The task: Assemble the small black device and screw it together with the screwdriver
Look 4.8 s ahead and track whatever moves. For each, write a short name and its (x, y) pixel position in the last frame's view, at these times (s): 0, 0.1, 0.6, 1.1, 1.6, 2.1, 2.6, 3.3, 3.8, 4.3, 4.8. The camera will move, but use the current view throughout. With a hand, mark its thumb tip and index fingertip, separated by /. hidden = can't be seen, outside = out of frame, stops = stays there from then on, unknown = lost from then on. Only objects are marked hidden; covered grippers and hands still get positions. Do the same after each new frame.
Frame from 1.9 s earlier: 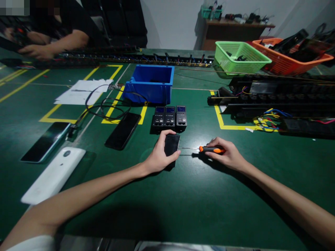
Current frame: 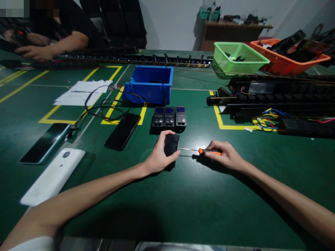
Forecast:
left hand: (180, 152)/(175, 135) (180, 152)/(175, 135) (180, 153)/(175, 135) (180, 153)/(176, 135) (180, 153)/(175, 135) (180, 153)/(175, 135) (180, 153)/(175, 135) (179, 153)/(175, 135) (180, 154)/(176, 136) (179, 156)/(175, 136) (181, 160)/(177, 137)

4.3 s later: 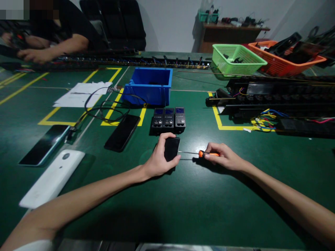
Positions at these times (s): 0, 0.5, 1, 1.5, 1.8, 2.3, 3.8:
small black device: (172, 149) (172, 151) (172, 148) (169, 150) (170, 153) (180, 153) (187, 155)
orange and black screwdriver: (205, 154) (205, 155) (207, 149) (208, 146) (209, 141) (210, 141) (208, 160)
left hand: (179, 157)/(175, 137) (180, 161)/(176, 137) (180, 158)/(175, 133) (175, 146)/(170, 133) (173, 145)/(169, 135) (181, 154)/(175, 133) (183, 166)/(185, 148)
right hand: (205, 157)/(208, 158) (205, 158)/(210, 158) (207, 152)/(210, 153) (209, 149)/(211, 150) (211, 145)/(211, 145) (210, 146)/(212, 144) (202, 165)/(199, 148)

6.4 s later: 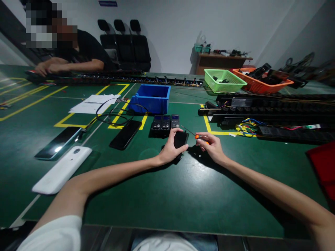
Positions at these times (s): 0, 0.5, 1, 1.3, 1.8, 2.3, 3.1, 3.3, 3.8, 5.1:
small black device: (180, 142) (171, 143) (171, 144) (172, 144) (171, 144) (172, 144) (169, 142) stops
orange and black screwdriver: (198, 137) (201, 148) (198, 150) (198, 151) (198, 150) (198, 148) (192, 139) (190, 140) (193, 137) (195, 138)
left hand: (187, 146)/(182, 132) (180, 147)/(174, 134) (179, 148)/(175, 135) (180, 149)/(177, 136) (180, 149)/(176, 136) (180, 149)/(176, 136) (174, 143)/(176, 134) (175, 143)/(177, 135) (175, 141)/(175, 134) (174, 140)/(174, 133)
right hand: (199, 141)/(196, 135) (202, 149)/(198, 146) (198, 152)/(195, 148) (198, 152)/(195, 149) (198, 152)/(195, 149) (198, 150)/(195, 147) (193, 143)/(188, 140) (195, 145)/(189, 141) (196, 129)/(193, 138) (197, 141)/(198, 139)

